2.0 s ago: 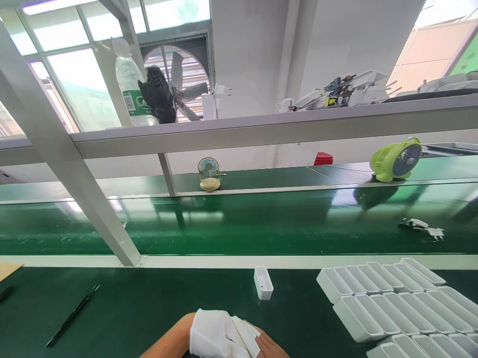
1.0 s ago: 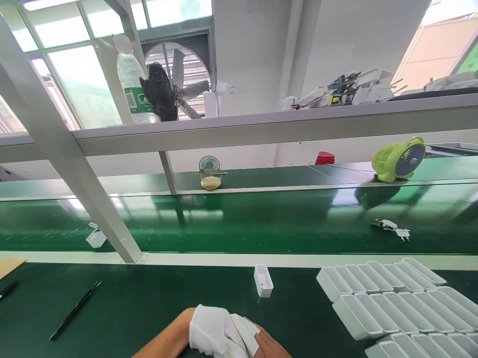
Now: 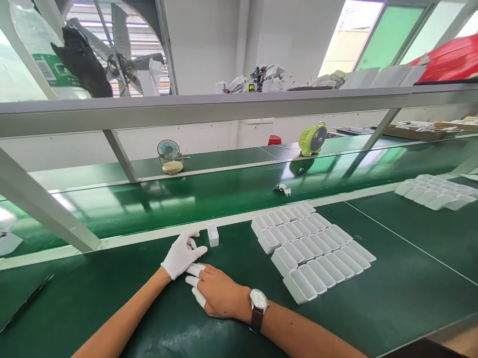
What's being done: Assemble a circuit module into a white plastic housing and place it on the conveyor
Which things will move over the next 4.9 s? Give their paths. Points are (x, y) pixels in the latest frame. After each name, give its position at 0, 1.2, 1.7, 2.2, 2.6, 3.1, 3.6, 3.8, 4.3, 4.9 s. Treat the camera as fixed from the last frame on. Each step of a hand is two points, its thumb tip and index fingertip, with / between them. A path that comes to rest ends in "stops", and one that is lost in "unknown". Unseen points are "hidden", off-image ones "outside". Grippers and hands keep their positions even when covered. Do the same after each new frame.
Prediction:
white plastic charger housing: (213, 236) (184, 250) (186, 248) (187, 249) (183, 253) (181, 264) (181, 270) stops
circuit module with white plug cap: (282, 189) (282, 189) (243, 193) (200, 200) (177, 252) (168, 274) (160, 273) stops
left hand: (204, 244)/(199, 233) (189, 255)/(184, 235) (191, 257)/(186, 233) (191, 258)/(188, 235) (189, 265)/(185, 242) (187, 275)/(184, 249) (189, 275)/(185, 253) stops
right hand: (197, 294)/(191, 286) (227, 237)/(226, 235) (245, 196)/(248, 192) (214, 204)/(214, 187) (204, 246)/(203, 227) (206, 269)/(199, 246) (204, 275)/(193, 253) stops

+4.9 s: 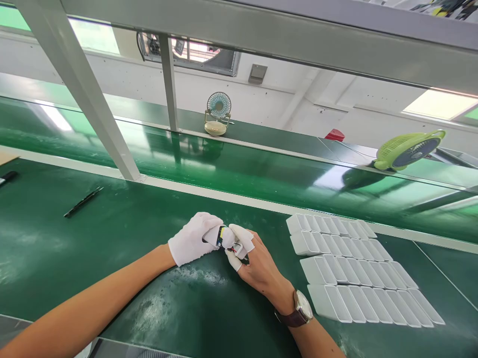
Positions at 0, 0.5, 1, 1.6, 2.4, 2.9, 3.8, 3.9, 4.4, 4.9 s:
white plastic charger housing: (213, 235) (215, 241) (218, 238) (219, 239) (219, 244) (213, 242) (217, 238) (217, 238) (221, 232) (219, 234)
circuit module with white plug cap: (229, 240) (224, 243) (216, 238) (218, 228) (211, 232) (204, 228) (217, 232) (218, 232) (225, 221) (224, 226)
left hand: (219, 239)/(223, 223) (219, 246)/(225, 225) (215, 241)/(220, 229) (213, 233)/(218, 223) (211, 229)/(210, 227) (211, 222)/(210, 214) (207, 223)/(211, 224) (207, 223)/(210, 223) (202, 219)/(206, 208) (208, 222)/(211, 212)
right hand: (233, 247)/(229, 224) (226, 251)/(230, 225) (237, 245)/(230, 229) (229, 245)/(221, 231) (224, 249)/(212, 234) (222, 247)/(212, 234) (220, 242)/(214, 229) (219, 242)/(212, 230) (227, 241)/(217, 230) (224, 239)/(218, 227)

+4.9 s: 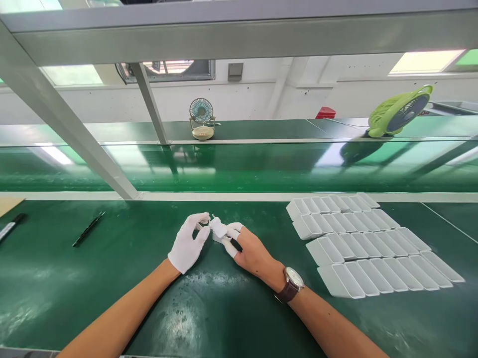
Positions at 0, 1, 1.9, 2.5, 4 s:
white plastic charger housing: (220, 235) (226, 238) (223, 241) (222, 241) (182, 187)
circuit module with white plug cap: (217, 226) (220, 231) (219, 231) (218, 229) (174, 184)
left hand: (206, 226)/(208, 215) (226, 248)/(222, 221) (209, 232)/(221, 226) (209, 230)/(219, 227) (185, 186)/(179, 186)
right hand: (226, 239)/(217, 229) (229, 228)/(215, 237) (226, 229)/(221, 240) (226, 229)/(219, 238) (219, 263)/(212, 250)

